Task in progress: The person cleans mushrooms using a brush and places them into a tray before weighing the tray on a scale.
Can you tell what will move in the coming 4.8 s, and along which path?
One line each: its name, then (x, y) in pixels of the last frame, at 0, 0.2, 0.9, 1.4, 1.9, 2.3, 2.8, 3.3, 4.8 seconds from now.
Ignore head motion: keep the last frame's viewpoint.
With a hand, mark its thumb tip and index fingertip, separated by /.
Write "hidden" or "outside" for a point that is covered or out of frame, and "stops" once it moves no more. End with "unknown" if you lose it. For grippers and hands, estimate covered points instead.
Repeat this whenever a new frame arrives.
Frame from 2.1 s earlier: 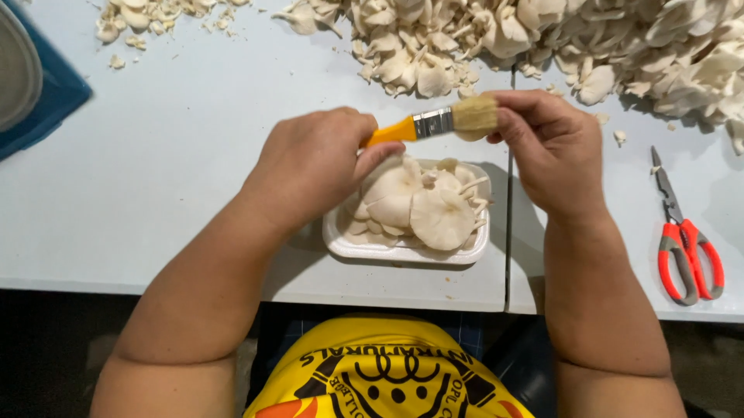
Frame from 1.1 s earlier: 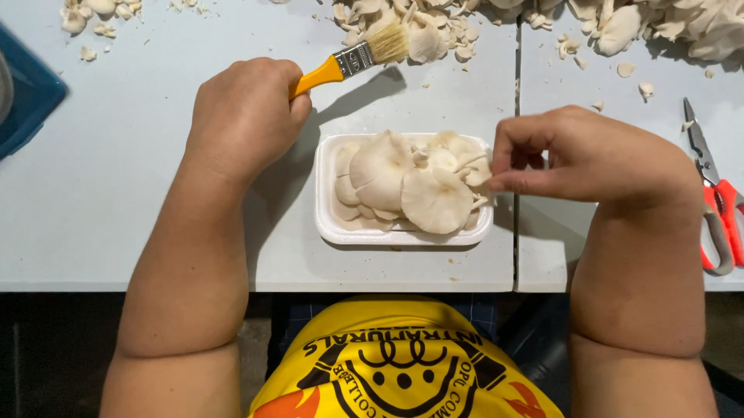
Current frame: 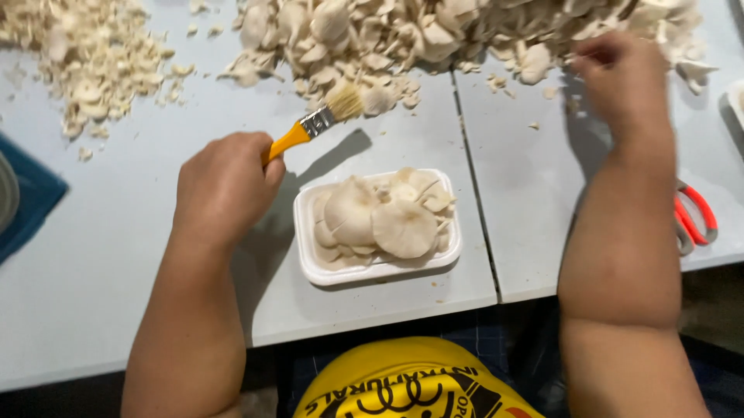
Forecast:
paintbrush with yellow handle: (312, 125) (309, 129) (326, 126) (333, 129) (356, 143) (340, 126) (324, 127) (321, 125) (329, 131)
flat cream oyster mushroom: (535, 63) (535, 63) (484, 66) (424, 113) (400, 125) (407, 116) (412, 108) (416, 104) (381, 197)
left hand: (268, 165)/(260, 180) (268, 166)/(260, 184) (288, 162)/(275, 180) (302, 161)/(294, 181) (313, 173)/(308, 188) (303, 162)/(296, 182) (287, 164)/(285, 186) (277, 164)/(277, 181) (283, 169)/(277, 181)
right hand: (579, 61)/(574, 54) (556, 66)/(553, 65) (486, 71)/(481, 58) (435, 115)/(432, 88) (416, 116)/(411, 93) (426, 113)/(424, 89) (430, 107)/(434, 79) (435, 103)/(441, 79) (403, 200)/(394, 195)

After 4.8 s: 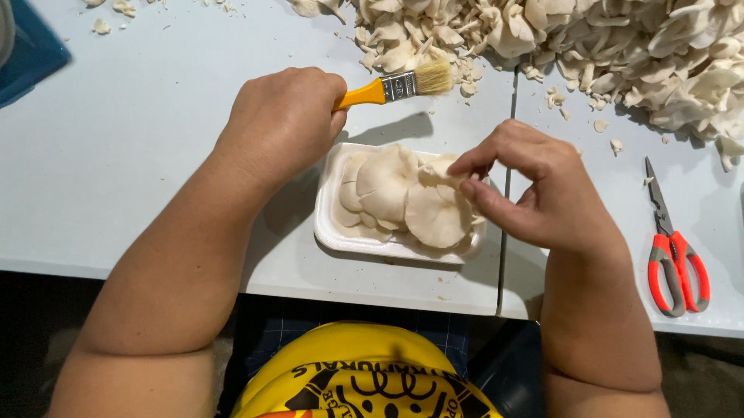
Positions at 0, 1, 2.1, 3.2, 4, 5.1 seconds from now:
paintbrush with yellow handle: (391, 88) (396, 86) (384, 72) (392, 80) (388, 86) (385, 88)
flat cream oyster mushroom: (439, 171) (469, 139) (472, 150) hidden (450, 166) (450, 166)
left hand: (329, 112)/(317, 124) (328, 112)/(320, 125) (322, 97)/(319, 109) (329, 103)/(322, 112) (331, 108)/(317, 123) (332, 109)/(319, 124)
right hand: (462, 181)/(453, 174) (483, 151)/(483, 130) (494, 138)/(504, 115) (431, 246)/(411, 167) (504, 138)/(518, 89) (645, 62)/(658, 18)

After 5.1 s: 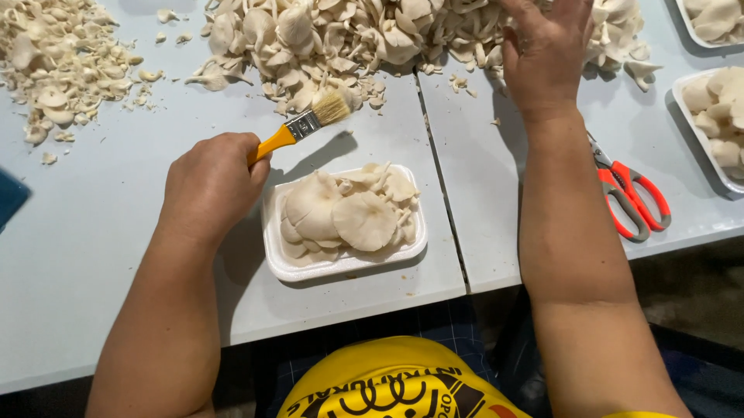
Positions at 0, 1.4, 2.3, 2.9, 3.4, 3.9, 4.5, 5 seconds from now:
paintbrush with yellow handle: (296, 129) (306, 126) (326, 132) (322, 131) (296, 124) (298, 126) (295, 128) (296, 132)
small round oyster mushroom: hidden (370, 104) (372, 95) (364, 98) (330, 196) stops
left hand: (255, 162)/(249, 178) (270, 158)/(268, 176) (278, 164)/(273, 180) (271, 166)/(268, 176) (240, 164)/(246, 170) (246, 166)/(247, 169) (246, 161)/(243, 177) (249, 164)/(247, 179)
right hand: (515, 31)/outside (388, 111)/(395, 100) (388, 102)/(392, 90) (380, 121)/(387, 104) (349, 193)/(349, 181) (355, 201)/(348, 186) (542, 25)/(544, 13) (533, 28)/outside

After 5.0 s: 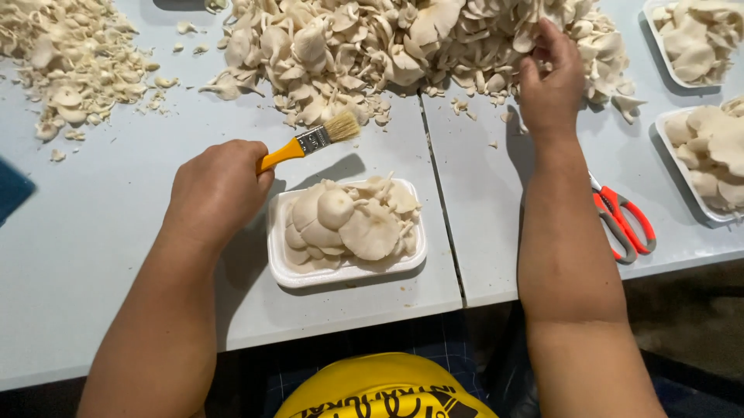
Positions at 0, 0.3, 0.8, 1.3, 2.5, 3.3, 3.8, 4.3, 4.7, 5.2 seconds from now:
paintbrush with yellow handle: (307, 143) (310, 142) (328, 139) (331, 140) (309, 126) (336, 141) (296, 119) (301, 122) (297, 117) (218, 114)
round white oyster mushroom: (525, 37) (522, 38) (425, 103) (407, 115) (393, 108) (375, 120) (380, 188) (350, 206) stops
left hand: (260, 171)/(256, 185) (261, 171)/(258, 187) (278, 168)/(270, 179) (279, 168)/(273, 178) (259, 158)/(262, 163) (278, 165)/(282, 171) (242, 157)/(240, 164) (247, 158)/(244, 166) (245, 156)/(242, 164) (247, 137)/(237, 167)
right hand: (531, 61)/(542, 20) (542, 36)/(547, 27) (443, 83)/(445, 74) (421, 97)/(421, 93) (409, 110)/(415, 98) (394, 129)/(403, 114) (398, 179)/(409, 163) (361, 199)/(361, 192) (390, 171)/(387, 164) (437, 245)/(435, 209)

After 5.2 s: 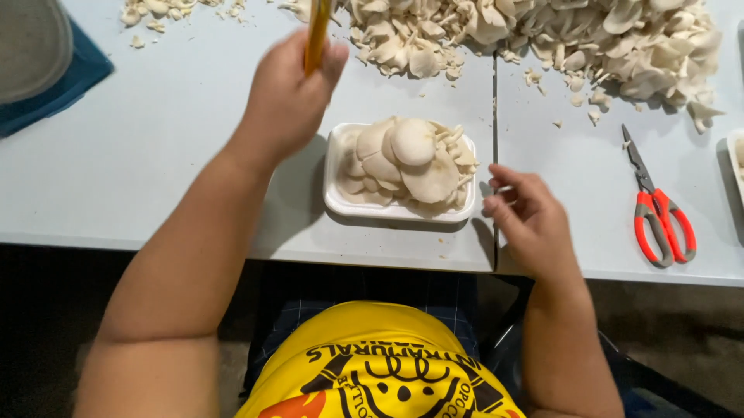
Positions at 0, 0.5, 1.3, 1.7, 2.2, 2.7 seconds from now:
paintbrush with yellow handle: (320, 14) (211, 132) (197, 130) outside outside outside
white foam tray of mushrooms: (400, 172) (394, 175) (415, 146) (383, 74) outside hidden
round white oyster mushroom: (413, 142) (409, 140) (424, 105) (389, 8) hidden hidden
left hand: (342, 45)/(322, 76) (295, 157)/(285, 176) (289, 146)/(283, 166) (176, 39)/(170, 42) (177, 19)/(187, 15) (161, 28)/(173, 35)
right hand: (489, 198)/(493, 166) (462, 209)/(476, 179) (484, 186)/(494, 157) (462, 125)/(462, 67) outside outside

